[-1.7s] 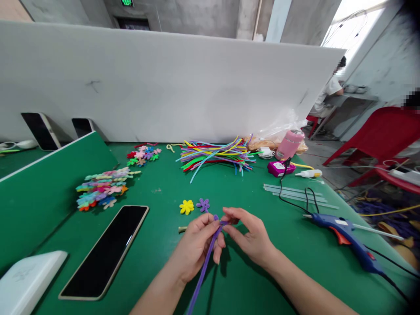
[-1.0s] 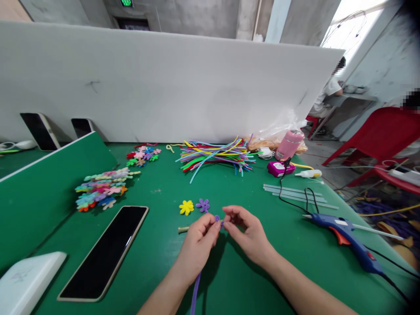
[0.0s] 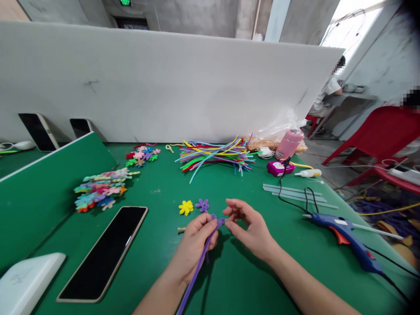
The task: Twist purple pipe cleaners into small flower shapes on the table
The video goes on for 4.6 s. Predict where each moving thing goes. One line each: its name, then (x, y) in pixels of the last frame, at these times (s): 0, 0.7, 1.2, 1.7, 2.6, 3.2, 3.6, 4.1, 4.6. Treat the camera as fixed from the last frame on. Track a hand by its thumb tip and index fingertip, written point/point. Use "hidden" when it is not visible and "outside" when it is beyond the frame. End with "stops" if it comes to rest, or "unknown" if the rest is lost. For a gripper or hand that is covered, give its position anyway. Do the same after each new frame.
purple pipe cleaner: (207, 247) (209, 248) (210, 249) (217, 260) (214, 260) (221, 253) (224, 251) (221, 245) (222, 244)
left hand: (219, 219)/(213, 231) (223, 221)/(217, 233) (224, 223)/(223, 234) (228, 237)/(230, 250) (228, 230)/(226, 244) (229, 226)/(226, 233) (232, 228)/(230, 234) (221, 220)/(221, 222) (220, 219)/(221, 225)
right hand: (228, 224)/(226, 204) (227, 229)/(221, 212) (228, 231)/(217, 218) (227, 232)/(221, 217) (230, 230)/(233, 238) (228, 220)/(233, 229) (226, 218)/(232, 229) (221, 228)/(226, 240) (220, 230)/(226, 241)

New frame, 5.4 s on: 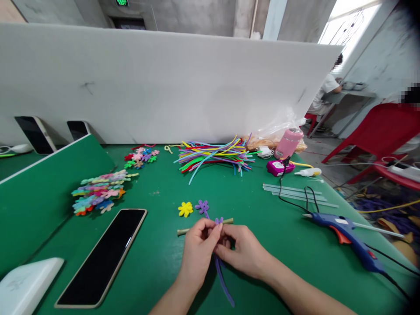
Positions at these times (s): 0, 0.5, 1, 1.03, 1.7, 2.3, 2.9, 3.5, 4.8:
purple pipe cleaner: (216, 254) (221, 242) (222, 235) (223, 234) (237, 243) (234, 243) (233, 240) (240, 227) (219, 240)
left hand: (223, 225)/(220, 232) (222, 223)/(226, 224) (221, 229)/(228, 228) (222, 230)/(229, 228) (231, 233)/(227, 244) (233, 233)/(232, 245) (231, 229)/(231, 244) (233, 233)/(238, 243) (219, 221)/(222, 228)
right hand: (215, 247)/(216, 251) (219, 231)/(225, 236) (227, 216)/(228, 225) (228, 214)/(229, 224) (232, 219)/(237, 227) (230, 224)/(232, 230) (224, 222)/(229, 228) (237, 203)/(240, 212) (218, 230)/(224, 239)

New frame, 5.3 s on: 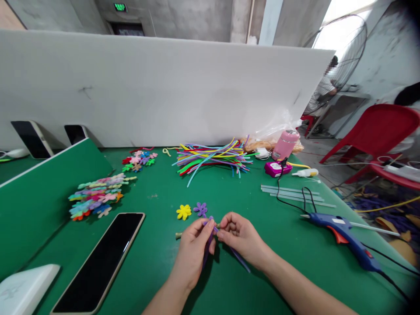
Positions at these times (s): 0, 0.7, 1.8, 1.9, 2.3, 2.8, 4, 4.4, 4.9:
purple pipe cleaner: (213, 238) (227, 239) (220, 244) (221, 247) (224, 241) (226, 243) (218, 244) (211, 245) (217, 245)
left hand: (216, 221)/(216, 233) (221, 225)/(218, 239) (221, 226)/(222, 239) (219, 228)/(221, 240) (225, 239)/(226, 238) (231, 235)/(234, 237) (224, 227)/(223, 237) (219, 223)/(215, 231) (222, 225)/(218, 235)
right hand: (216, 233)/(223, 229) (223, 223)/(228, 216) (224, 225)/(222, 216) (225, 223)/(224, 215) (227, 223)/(226, 214) (225, 225)/(224, 218) (222, 230)/(222, 218) (223, 233)/(221, 214) (223, 232)/(219, 219)

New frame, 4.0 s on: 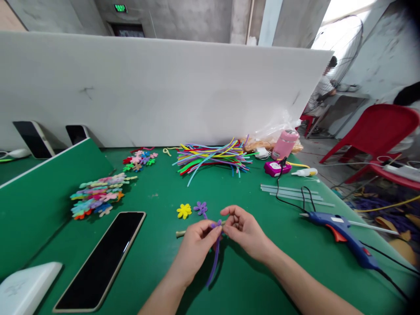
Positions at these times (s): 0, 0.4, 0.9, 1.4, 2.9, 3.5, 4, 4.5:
purple pipe cleaner: (218, 242) (211, 243) (216, 242) (217, 241) (219, 241) (232, 238) (216, 242) (221, 242)
left hand: (223, 226)/(222, 235) (218, 221)/(215, 229) (221, 224)/(218, 233) (222, 224)/(218, 235) (222, 227)/(223, 238) (226, 243)/(229, 255) (220, 226)/(217, 237) (223, 228)/(223, 238)
right hand: (222, 228)/(222, 217) (222, 232)/(220, 212) (223, 230)/(218, 217) (224, 231)/(218, 215) (225, 230)/(219, 215) (233, 239)/(220, 223) (225, 234)/(217, 214) (226, 231)/(217, 215)

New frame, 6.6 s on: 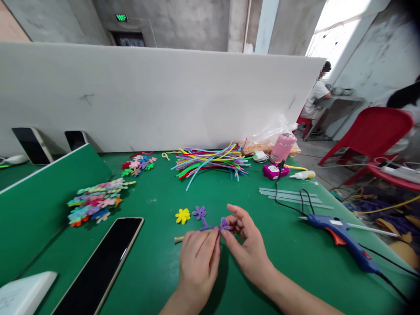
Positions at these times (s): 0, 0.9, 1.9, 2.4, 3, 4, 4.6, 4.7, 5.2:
purple pipe cleaner: (221, 227) (226, 242) (218, 244) (226, 251) (225, 250) (226, 243) (228, 244) (228, 244) (223, 241)
left hand: (215, 242)/(224, 231) (228, 237)/(227, 248) (226, 241)/(219, 255) (222, 236)/(217, 253) (223, 236)/(219, 253) (221, 232)/(217, 247) (221, 233)/(223, 246) (222, 233)/(225, 247) (219, 231)/(222, 235)
right hand: (224, 232)/(228, 210) (226, 226)/(225, 205) (224, 256)/(212, 216) (219, 252)/(210, 216) (220, 249)/(212, 216) (222, 240)/(219, 206) (224, 242)/(218, 210) (225, 243)/(217, 211) (223, 233)/(221, 208)

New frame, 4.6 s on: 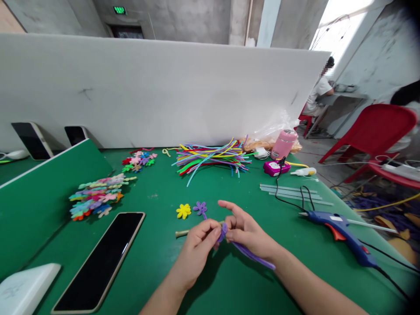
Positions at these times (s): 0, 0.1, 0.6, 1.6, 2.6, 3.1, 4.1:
left hand: (221, 227)/(224, 240) (223, 228)/(225, 241) (219, 225)/(222, 229) (224, 229)/(225, 238) (222, 225)/(223, 224) (222, 229)/(225, 229) (221, 226)/(223, 225)
right hand: (225, 236)/(218, 205) (225, 237)/(218, 206) (223, 228)/(221, 203) (225, 220)/(227, 201) (223, 223)/(225, 200) (225, 224)/(223, 202) (226, 220)/(225, 201)

